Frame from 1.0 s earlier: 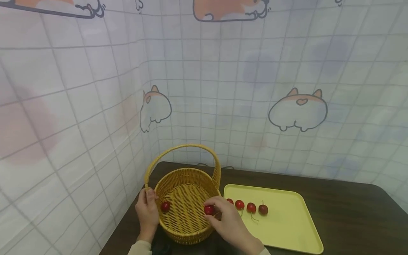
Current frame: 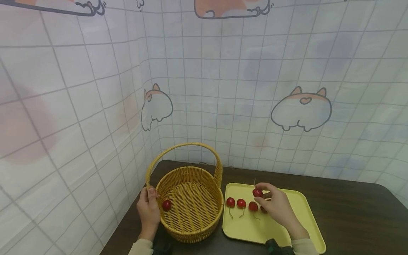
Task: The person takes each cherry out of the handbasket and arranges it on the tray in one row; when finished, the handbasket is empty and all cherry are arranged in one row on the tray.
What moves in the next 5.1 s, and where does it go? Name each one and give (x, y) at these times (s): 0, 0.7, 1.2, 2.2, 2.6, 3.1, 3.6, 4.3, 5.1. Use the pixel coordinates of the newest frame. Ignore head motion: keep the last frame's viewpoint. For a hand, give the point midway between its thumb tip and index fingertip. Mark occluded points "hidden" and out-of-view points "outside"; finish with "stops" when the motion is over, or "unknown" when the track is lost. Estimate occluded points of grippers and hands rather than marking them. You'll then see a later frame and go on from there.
red cherry: (258, 193) (279, 201) (277, 208) (276, 211) stops
right hand: (252, 190) (273, 198) (272, 205) (273, 203) (271, 191) (244, 192) (217, 198) (181, 201) (168, 205)

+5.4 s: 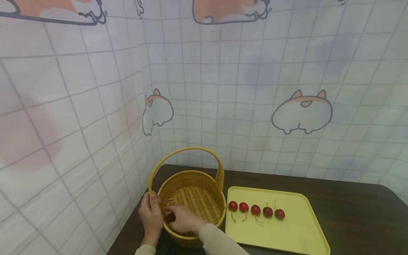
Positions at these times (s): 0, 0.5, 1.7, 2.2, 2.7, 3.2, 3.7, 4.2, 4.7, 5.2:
red cherry: (170, 214) (171, 221) (206, 214) (229, 207) (252, 199) (275, 198) (290, 204) (292, 212) stops
right hand: (168, 215) (171, 221) (202, 209) (224, 202) (247, 195) (270, 194) (284, 199) (286, 208) stops

